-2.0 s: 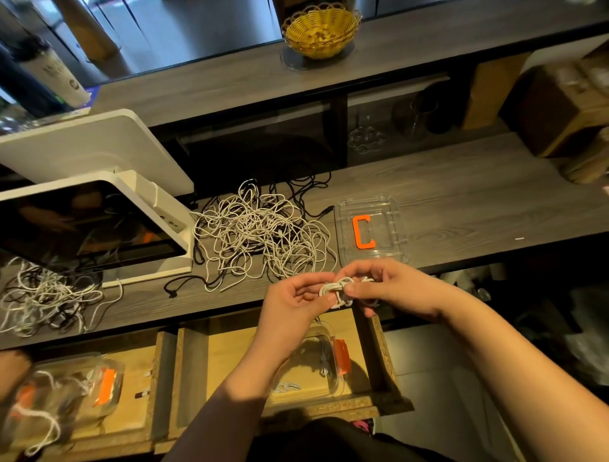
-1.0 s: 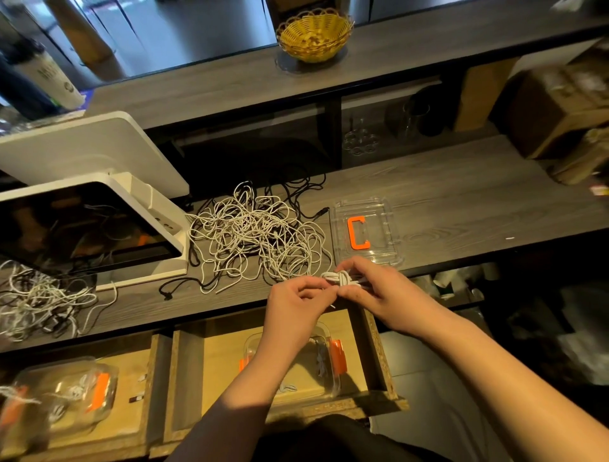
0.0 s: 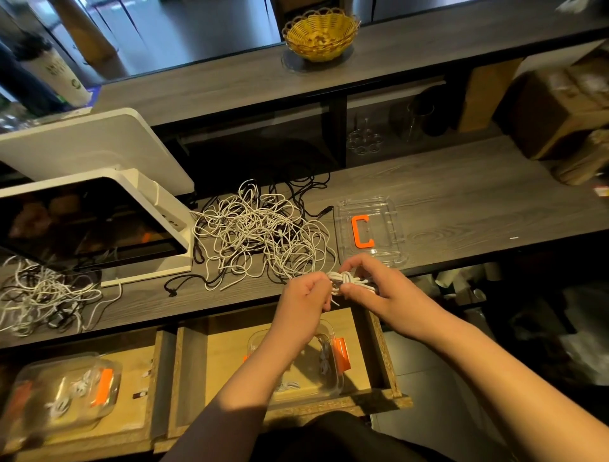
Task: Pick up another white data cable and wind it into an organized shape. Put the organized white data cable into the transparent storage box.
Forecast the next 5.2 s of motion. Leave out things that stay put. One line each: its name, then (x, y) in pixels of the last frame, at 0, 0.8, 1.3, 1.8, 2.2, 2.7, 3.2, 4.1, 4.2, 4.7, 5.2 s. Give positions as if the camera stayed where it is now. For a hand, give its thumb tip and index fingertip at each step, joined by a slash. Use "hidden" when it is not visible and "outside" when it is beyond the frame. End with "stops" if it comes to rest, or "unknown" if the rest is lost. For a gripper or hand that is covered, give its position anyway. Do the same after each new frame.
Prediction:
short white data cable: (348, 280) (350, 270) (330, 276) (311, 289) (287, 296) (290, 315) (318, 339) (304, 352) stops
long white data cable: hidden hidden hidden hidden hidden hidden (269, 306) (283, 302) (278, 304) (289, 286) (283, 255)
left hand: (329, 281)/(333, 305) (322, 280)/(314, 298) (295, 288)/(285, 316) (282, 289)/(274, 320) (247, 298)/(258, 311) (249, 304)/(246, 317) (289, 341)/(288, 334) (276, 315)/(276, 309) (274, 310)/(272, 301) (287, 293)/(290, 296) (268, 262)/(266, 284)
right hand: (340, 288)/(336, 275) (339, 280)/(341, 263) (323, 280)/(318, 275) (280, 304)/(285, 289) (255, 294)/(261, 295) (268, 311)/(266, 314) (295, 332)/(303, 330) (285, 303)/(286, 300) (283, 298)/(278, 293) (296, 285)/(285, 283) (291, 251)/(294, 252)

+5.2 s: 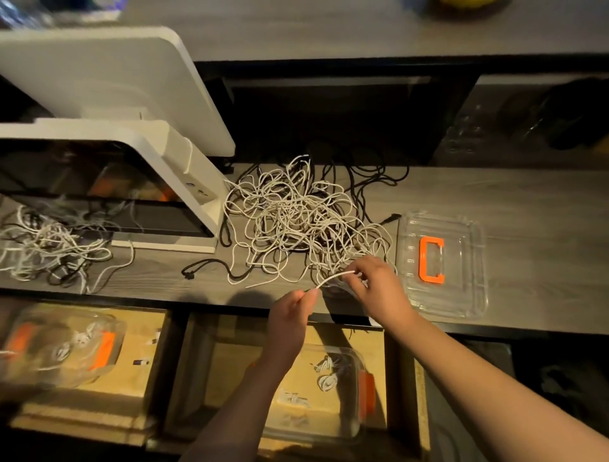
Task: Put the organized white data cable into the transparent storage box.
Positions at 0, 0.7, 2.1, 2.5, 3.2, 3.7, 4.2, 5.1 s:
long white data cable: (332, 277) (313, 286) (270, 348) (237, 351) (218, 434) outside outside (242, 383)
left hand: (314, 287)/(305, 315) (245, 279)/(241, 312) (243, 330)/(218, 388) (196, 342)/(189, 381) (175, 343)/(242, 345) (215, 372)/(283, 393) outside (183, 348)/(255, 322)
right hand: (344, 274)/(346, 274) (364, 296)/(364, 306) (284, 377)/(282, 404) (285, 406)/(282, 447) outside outside outside (296, 440)/(292, 446)

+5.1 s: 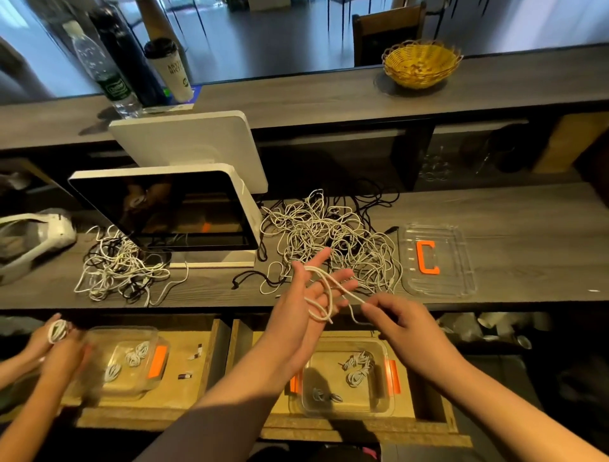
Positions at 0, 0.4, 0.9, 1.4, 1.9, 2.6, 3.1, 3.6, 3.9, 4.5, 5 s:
long white data cable: (324, 291) (325, 282) (354, 293) (383, 281) (393, 304) (328, 306) (296, 288) (312, 292) (348, 306) (371, 325) (343, 305)
left hand: (298, 259)/(330, 250) (294, 246)/(325, 232) (328, 247)/(353, 242) (376, 251)/(408, 273) (422, 292)/(427, 327) (313, 277)/(340, 276) (266, 270)/(294, 254) (318, 257)/(338, 260) unknown
right hand: (362, 304)/(359, 320) (368, 316)/(356, 321) (369, 345)/(379, 361) (392, 295)/(381, 300) (404, 273)/(429, 278) (388, 285)/(405, 299) (367, 317)/(374, 332) (356, 334)/(363, 351) (351, 314)/(351, 320) (375, 294)/(393, 297) (364, 287)/(367, 310)

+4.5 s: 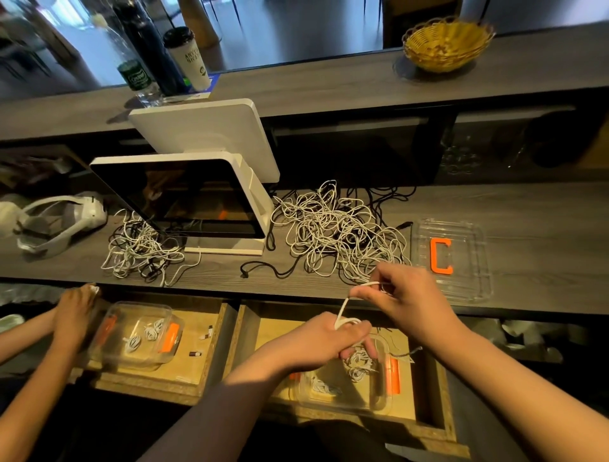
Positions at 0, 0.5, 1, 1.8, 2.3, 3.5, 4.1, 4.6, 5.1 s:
long white data cable: (348, 322) (323, 299) (306, 273) (339, 286) (357, 323) (299, 276) (304, 274) (339, 304) (335, 288)
left hand: (364, 320)/(372, 355) (311, 269)/(342, 268) (280, 241)/(312, 229) (329, 254)/(360, 297) (371, 290)/(394, 348) (271, 248)/(306, 237) (300, 244)/(319, 233) (343, 255)/(375, 290) (337, 258)/(362, 271)
right hand: (352, 291)/(377, 296) (346, 283)/(348, 306) (345, 305)/(337, 319) (329, 314)/(340, 309) (347, 273)/(354, 275) (340, 296)/(344, 312) (328, 322)/(337, 329) (345, 276)/(349, 283) (356, 255)/(363, 266)

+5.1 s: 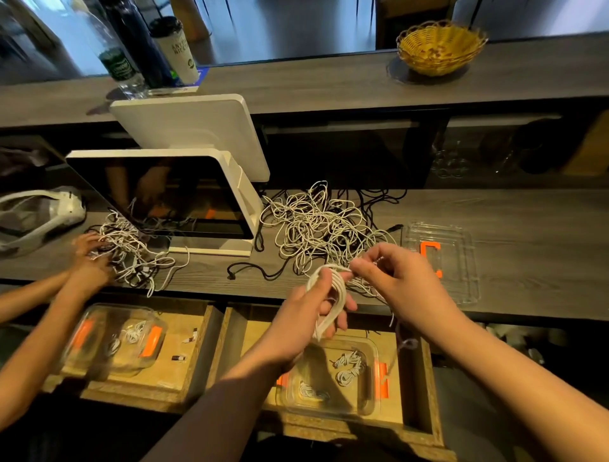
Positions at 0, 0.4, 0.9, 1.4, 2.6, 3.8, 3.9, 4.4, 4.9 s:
long white data cable: (327, 297) (328, 286) (336, 286) (346, 313) (331, 286) (339, 268) (331, 269) (347, 280) (361, 316)
left hand: (330, 265)/(355, 279) (306, 251)/(345, 237) (319, 254)/(357, 246) (338, 267)/(338, 310) (313, 252)/(315, 294) (318, 255)/(345, 288) (313, 259)/(339, 283) (336, 279)/(340, 286) (363, 323)/(364, 323)
right hand: (350, 263)/(356, 274) (334, 280)/(326, 304) (326, 308)/(329, 320) (332, 329)/(343, 343) (327, 320)/(332, 338) (372, 287)/(368, 299) (367, 293)/(365, 307) (367, 306)/(365, 321) (369, 291)/(373, 293)

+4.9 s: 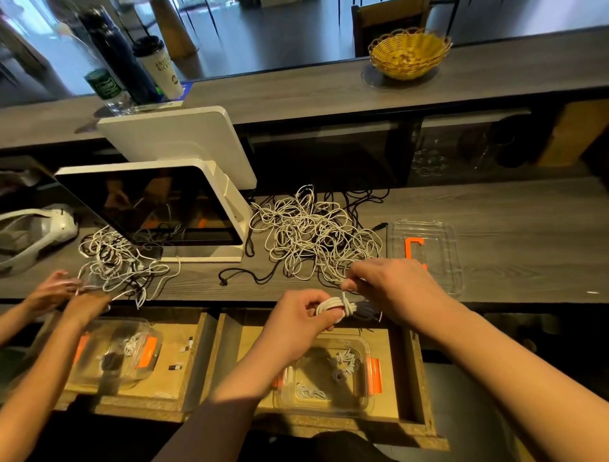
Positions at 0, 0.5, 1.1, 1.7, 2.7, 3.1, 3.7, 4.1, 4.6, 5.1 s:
long white data cable: (339, 306) (350, 283) (318, 274) (337, 317) (324, 279) (335, 287) (346, 276) (337, 288) (350, 280) (351, 292)
left hand: (343, 313)/(343, 312) (332, 298)/(339, 288) (308, 279)/(312, 276) (332, 318)/(325, 309) (313, 288)/(310, 285) (325, 293)/(322, 291) (330, 282)/(330, 282) (343, 299)/(346, 288) (349, 279)/(358, 273) (355, 296)/(355, 285)
right hand: (342, 280)/(350, 283) (350, 292)/(341, 292) (331, 306)/(334, 316) (333, 296)/(331, 300) (327, 311)/(320, 308) (324, 318)/(323, 308) (329, 315)/(323, 290) (347, 290)/(340, 280) (367, 278)/(357, 265) (365, 296)/(356, 290)

